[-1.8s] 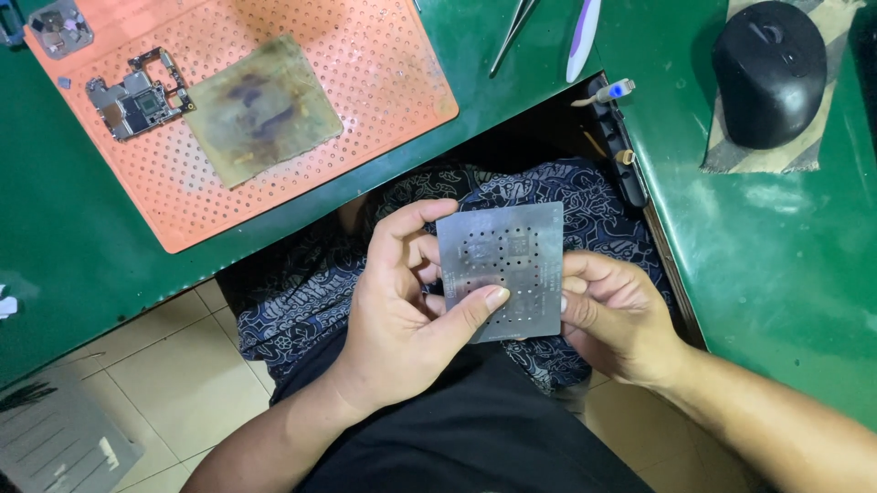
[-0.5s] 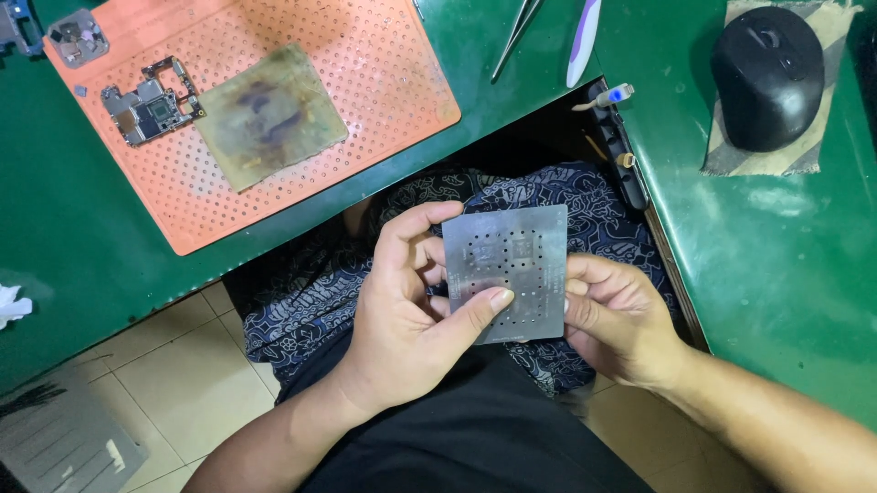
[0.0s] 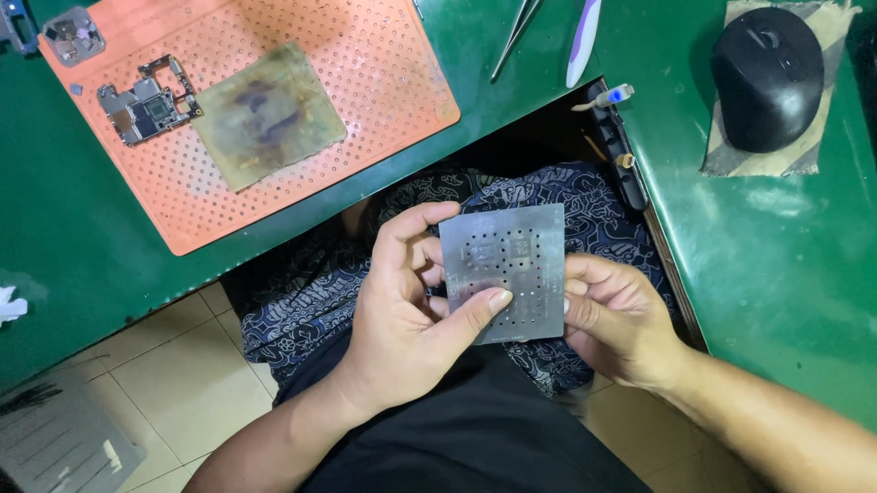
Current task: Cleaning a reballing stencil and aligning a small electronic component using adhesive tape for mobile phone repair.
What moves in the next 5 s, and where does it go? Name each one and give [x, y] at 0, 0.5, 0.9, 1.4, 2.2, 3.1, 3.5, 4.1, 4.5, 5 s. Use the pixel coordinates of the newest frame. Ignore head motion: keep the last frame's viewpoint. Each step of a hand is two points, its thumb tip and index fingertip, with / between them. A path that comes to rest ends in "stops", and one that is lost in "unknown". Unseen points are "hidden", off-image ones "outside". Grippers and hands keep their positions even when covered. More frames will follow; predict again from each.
perforated metal reballing stencil: [504, 274] [503, 275] [502, 275] [509, 280] [504, 278] [488, 274] [499, 282] [515, 302] stops
left hand: [504, 298]/[454, 215] [502, 298]/[452, 215] [501, 300]/[450, 215] [506, 306]/[459, 222] [501, 302]/[455, 219] [485, 301]/[435, 217] [494, 302]/[449, 224] [504, 304]/[476, 248] stops

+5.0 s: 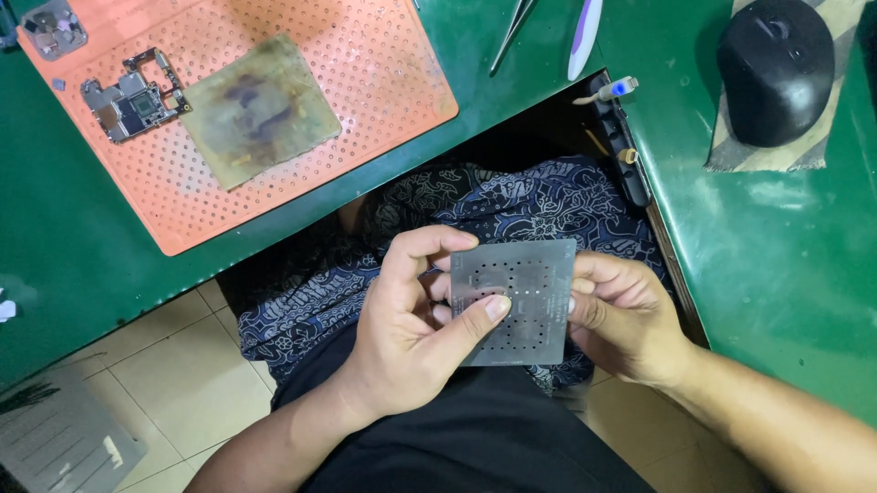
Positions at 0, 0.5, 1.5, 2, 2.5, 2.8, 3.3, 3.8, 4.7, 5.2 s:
perforated metal reballing stencil: [511, 303] [511, 304] [511, 302] [511, 301] [510, 302] [511, 301] [512, 302] [527, 305] outside outside
left hand: [501, 306]/[469, 247] [501, 308]/[470, 248] [503, 306]/[471, 246] [502, 305]/[471, 245] [501, 307]/[469, 246] [503, 306]/[467, 246] [504, 306]/[469, 247] [516, 315]/[482, 274] outside outside
right hand: [566, 304]/[538, 283] [564, 303]/[536, 283] [565, 303]/[535, 279] [564, 301]/[536, 278] [564, 301]/[535, 280] [565, 302]/[535, 280] [567, 302]/[538, 278] [567, 329]/[551, 275] outside outside

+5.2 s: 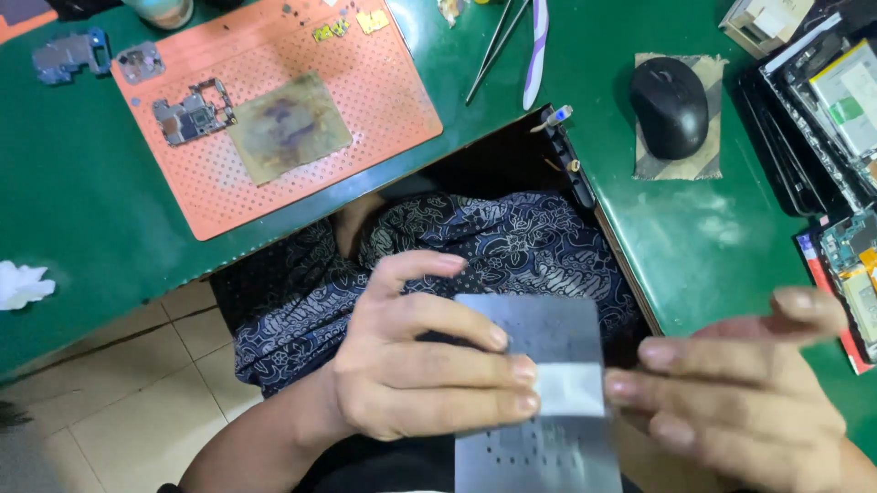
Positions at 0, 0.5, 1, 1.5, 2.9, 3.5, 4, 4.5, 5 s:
perforated metal reballing stencil: [534, 394] [526, 278] [550, 272] [550, 277] [526, 272] [530, 271] [530, 279] [531, 278] [517, 276]
left hand: [507, 390]/[534, 403] [465, 268]/[433, 172] [530, 285]/[538, 268] [525, 292]/[534, 275] [521, 287]/[511, 246] [525, 276]/[519, 244] [519, 275]/[525, 263] [523, 275]/[523, 265] [506, 280]/[512, 273]
right hand: [699, 449]/[665, 432] [552, 285]/[559, 305] [546, 298]/[540, 269] [546, 300]/[539, 288] [530, 280]/[545, 280] [539, 276]/[547, 274] [543, 272]/[542, 272] [537, 275]/[539, 268] [531, 277]/[530, 246]

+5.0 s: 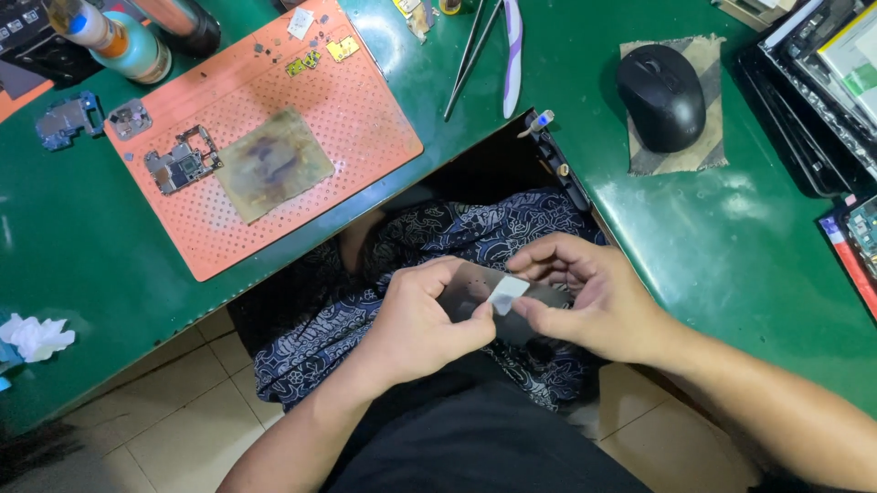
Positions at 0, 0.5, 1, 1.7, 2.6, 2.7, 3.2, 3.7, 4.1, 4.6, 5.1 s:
perforated metal reballing stencil: [500, 297] [496, 278] [497, 297] [476, 284] [459, 297] [468, 291] [469, 290] [464, 287] [468, 286] [467, 289] [464, 271]
left hand: [489, 303]/[495, 294] [489, 298]/[463, 214] [496, 309]/[478, 227] [462, 279]/[402, 194] [212, 247]/[189, 206] [185, 219]/[153, 173] [143, 195]/[82, 133] [86, 163]/[40, 116] [107, 156]/[82, 164] [75, 148]/[85, 160] [159, 184]/[126, 154]
right hand: [515, 297]/[513, 265] [513, 287]/[530, 259] [510, 296]/[532, 289] [518, 303]/[515, 249] [496, 301]/[495, 289] [488, 303]/[489, 289] [500, 288]/[484, 280] [488, 290]/[485, 278] [495, 289]/[487, 277] [494, 290]/[487, 278] [481, 283]/[474, 264]

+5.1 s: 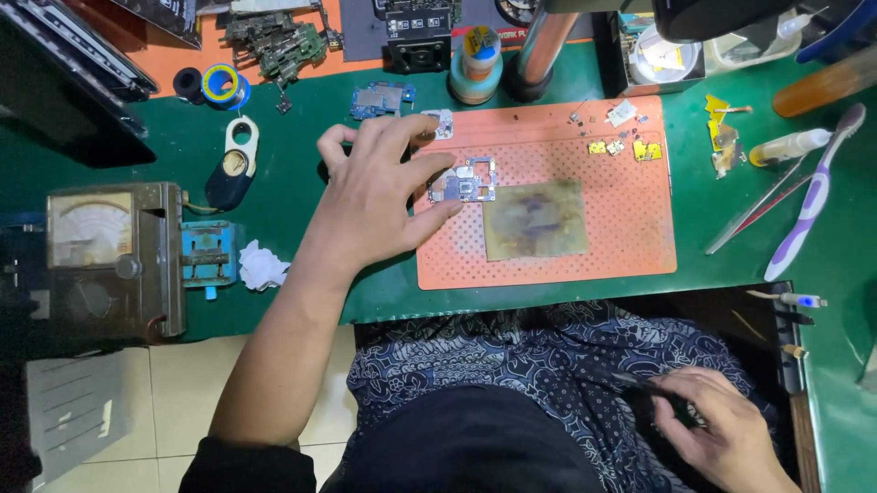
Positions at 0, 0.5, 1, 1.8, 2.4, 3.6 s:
perforated metal reballing stencil: [639, 383] [641, 382] [650, 394] [642, 405] [638, 408] [641, 364]
phone motherboard with silver shields: [462, 181] [399, 168] [340, 167] stops
stained yellowish square pad: [534, 220] [534, 220] [534, 220] [534, 216] [524, 240] [516, 235]
left hand: [459, 204]/[451, 169] [406, 185]/[375, 163] [516, 292]/[511, 240] [492, 241]/[485, 262] [484, 223]/[489, 225] [632, 419]/[604, 290]
right hand: [653, 404]/[656, 384] [656, 404]/[659, 385] [656, 411]/[660, 392] [656, 421]/[656, 403] [655, 421]/[655, 402] [667, 403]/[675, 348]

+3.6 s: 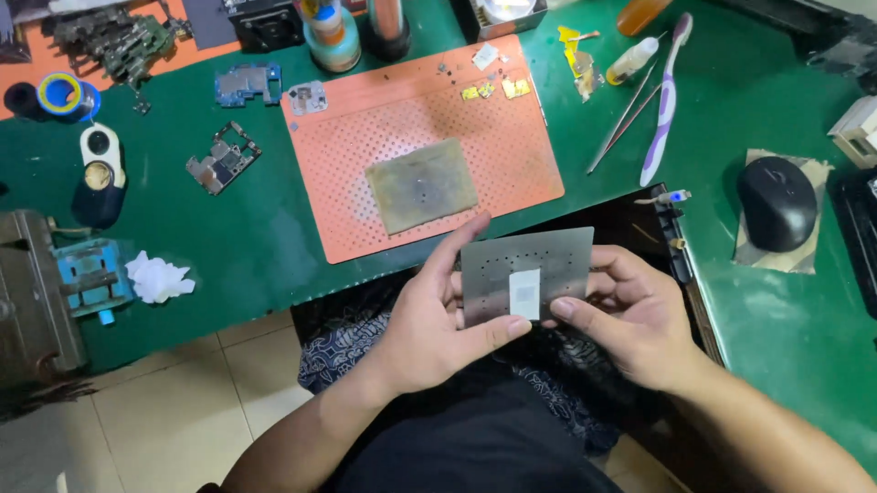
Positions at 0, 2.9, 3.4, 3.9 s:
perforated metal reballing stencil: [526, 278] hidden hidden [245, 252]

